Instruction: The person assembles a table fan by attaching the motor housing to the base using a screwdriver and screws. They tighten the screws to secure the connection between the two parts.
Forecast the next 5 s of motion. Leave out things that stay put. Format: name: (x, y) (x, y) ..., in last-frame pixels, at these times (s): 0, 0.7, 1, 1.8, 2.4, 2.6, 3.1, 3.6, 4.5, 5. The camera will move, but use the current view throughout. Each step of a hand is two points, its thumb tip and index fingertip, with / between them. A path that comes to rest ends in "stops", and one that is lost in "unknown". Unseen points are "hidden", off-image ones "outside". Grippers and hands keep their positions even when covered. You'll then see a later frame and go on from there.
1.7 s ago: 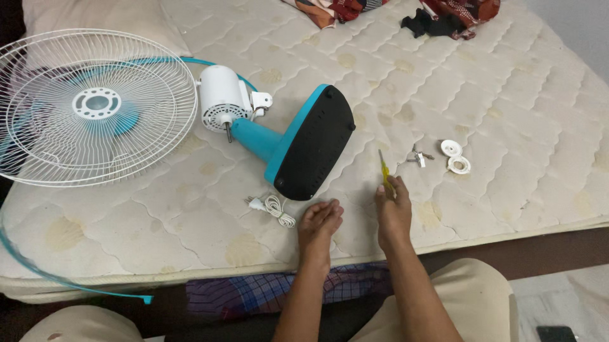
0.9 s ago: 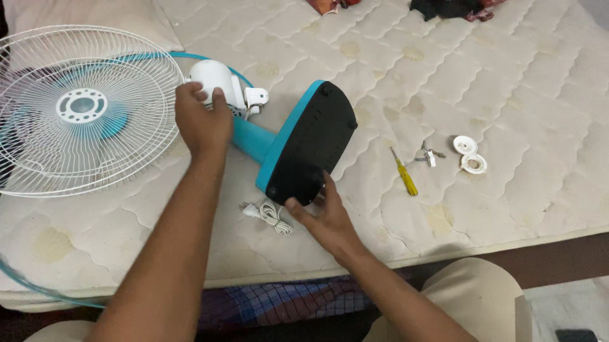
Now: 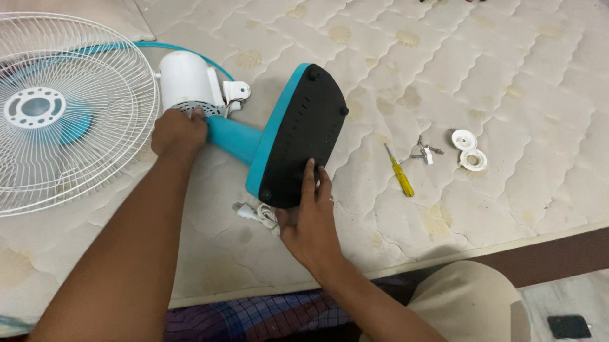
turquoise fan base with neck: (287, 139) (315, 126) (340, 121) (366, 135) (372, 134) (378, 130) (376, 129) (375, 129) (394, 122) (397, 126)
white fan motor housing: (190, 85) (193, 93) (201, 111) (221, 134) (207, 172) (208, 164) (222, 141) (182, 192) stops
left hand: (199, 113)/(186, 124) (209, 133)/(204, 141) (230, 146)/(227, 152) (241, 167)/(198, 102) (225, 216)/(171, 175) (205, 199)/(152, 159) (243, 133)/(184, 143) (190, 187)/(147, 181) (263, 209)/(251, 159) (250, 211)/(242, 167)
right hand: (275, 208)/(314, 159) (349, 181)/(350, 142) (373, 169)/(378, 140) (334, 192)/(327, 163) (350, 159)/(340, 157) (351, 158)/(342, 156) (344, 158)/(339, 154) (344, 160)/(335, 185) (345, 161)/(351, 166) (339, 166)/(344, 165)

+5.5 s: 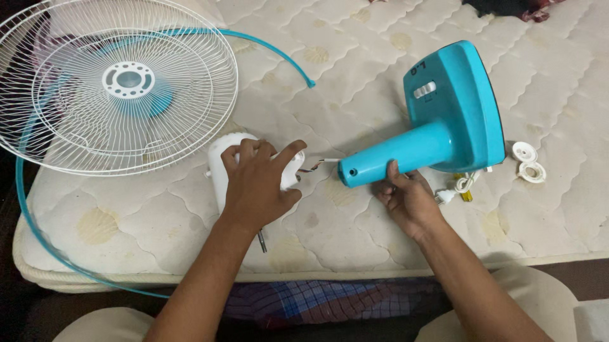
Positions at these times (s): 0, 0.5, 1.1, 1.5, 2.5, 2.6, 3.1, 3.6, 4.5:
turquoise fan base with neck: (442, 125) (441, 124) (437, 125) (420, 115) (450, 137) (452, 149) (441, 162) stops
white fan motor housing: (235, 171) (235, 177) (238, 179) (241, 178) (246, 177) (246, 177) (246, 179) (243, 178) (240, 179)
left hand: (293, 195)/(303, 145) (297, 196)/(308, 157) (306, 188)/(319, 167) (309, 195)/(328, 172) (318, 200)/(327, 177) (318, 205)/(328, 176) (312, 206)/(324, 168) (313, 198)/(316, 164) (314, 178)/(311, 173)
right hand: (391, 159)/(390, 165) (390, 163)/(386, 166) (389, 165)/(384, 168) (384, 146)/(372, 158) (391, 165)/(390, 165) (391, 165)/(390, 165) (399, 162)/(387, 160) (404, 152)/(393, 150) (404, 154)/(392, 152)

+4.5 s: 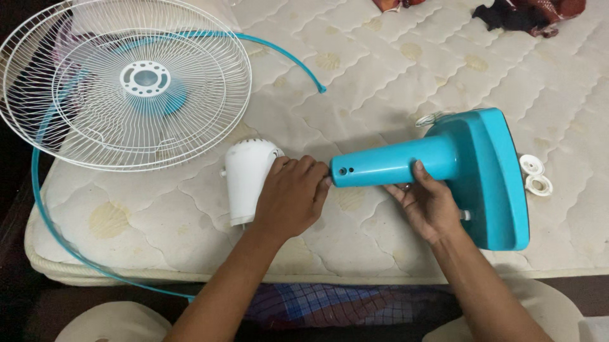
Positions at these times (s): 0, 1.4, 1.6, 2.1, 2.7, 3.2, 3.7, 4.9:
turquoise fan base with neck: (457, 171) (458, 163) (455, 152) (460, 167) (464, 173) (464, 172) (466, 172) (458, 177)
left hand: (325, 182)/(323, 177) (332, 181)/(331, 176) (337, 178)/(330, 177) (327, 180)/(326, 175) (335, 171)/(328, 175) (333, 167)/(325, 174) (330, 180)/(326, 177) (325, 196)/(333, 190)
right hand: (417, 162)/(404, 159) (410, 159)/(399, 155) (388, 159)/(366, 165) (371, 168)/(361, 171) (345, 190)/(347, 161) (343, 188)/(334, 162) (340, 180)/(336, 166) (345, 204)/(342, 161)

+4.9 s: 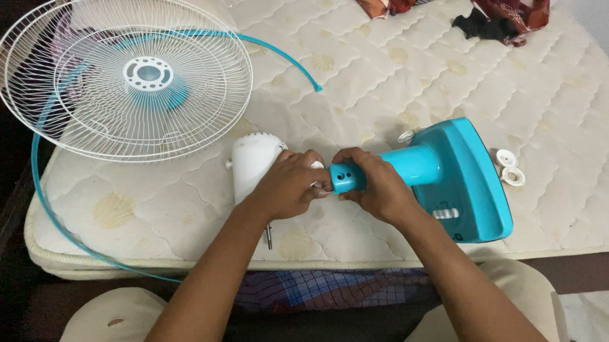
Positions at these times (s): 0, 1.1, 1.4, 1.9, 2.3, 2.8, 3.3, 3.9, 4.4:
turquoise fan base with neck: (445, 175) (441, 176) (441, 174) (442, 170) (441, 174) (443, 173) (440, 176) (436, 175) (431, 175)
left hand: (323, 194)/(330, 188) (315, 202)/(322, 169) (314, 205)/(320, 177) (314, 206)/(317, 178) (314, 204)/(315, 180) (314, 202)/(324, 186) (313, 202)/(320, 186) (315, 205)/(322, 190) (317, 206)/(321, 170)
right hand: (342, 201)/(339, 161) (331, 195)/(340, 161) (332, 198)/(337, 162) (342, 203)/(334, 165) (341, 200)/(334, 164) (341, 192)/(334, 160) (344, 191)/(333, 160) (337, 198)/(328, 164) (336, 199)/(325, 172)

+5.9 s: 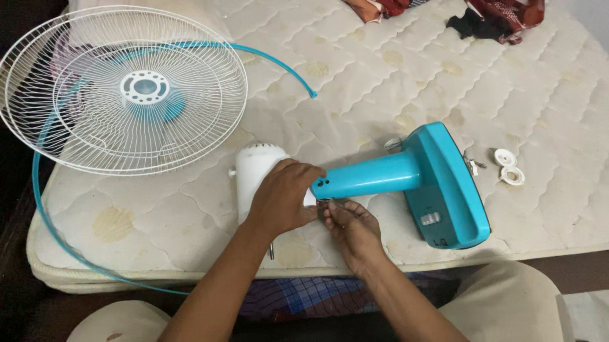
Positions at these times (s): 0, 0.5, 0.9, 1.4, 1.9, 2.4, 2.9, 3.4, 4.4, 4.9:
metal bolt: (481, 165) (479, 169) (478, 171) (488, 160) (500, 147) (385, 176) (338, 183) (334, 185) stops
left hand: (315, 210)/(322, 176) (309, 225)/(324, 175) (417, 169)/(431, 142) (500, 165)/(502, 150) (526, 122)/(529, 112) (380, 185)/(389, 171) (322, 198)/(336, 182) (314, 207)/(328, 192) (312, 205)/(325, 186) (328, 199)/(324, 194)
right hand: (333, 204)/(339, 202) (445, 173)/(439, 167) (489, 168)/(490, 167) (452, 164)/(457, 158) (492, 149)/(499, 143) (392, 173)/(390, 169) (348, 179)/(344, 182) (344, 184)/(341, 185) (340, 186)/(336, 186) (339, 184)/(335, 187)

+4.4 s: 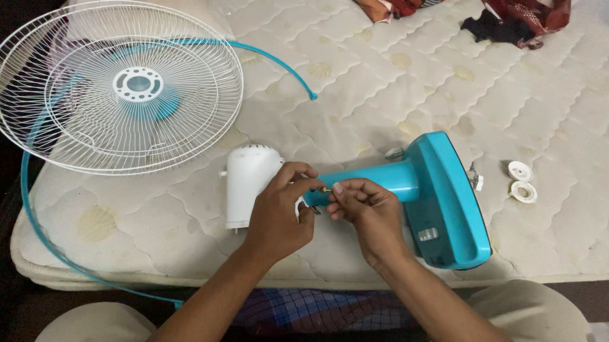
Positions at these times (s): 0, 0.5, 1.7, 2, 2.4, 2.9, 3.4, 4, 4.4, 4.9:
metal bolt: (326, 190) (328, 190) (324, 190) (323, 187) (331, 198) (336, 224) (329, 210) (327, 208) hidden hidden
left hand: (306, 208)/(321, 188) (323, 202)/(319, 197) (319, 184)/(321, 185) (314, 170)/(319, 189) (314, 192)/(317, 188) (303, 195)/(314, 182) (300, 199)/(313, 186) (299, 199)/(312, 185) (318, 215)/(317, 182) (313, 217)/(318, 185)
right hand: (337, 188)/(334, 189) (337, 186)/(333, 189) (328, 193)/(329, 187) (337, 198)/(333, 190) (338, 205)/(343, 198) (341, 225)/(341, 222) (337, 212)/(332, 218) (335, 206)/(329, 208) (332, 205)/(330, 206) (336, 209)/(329, 206)

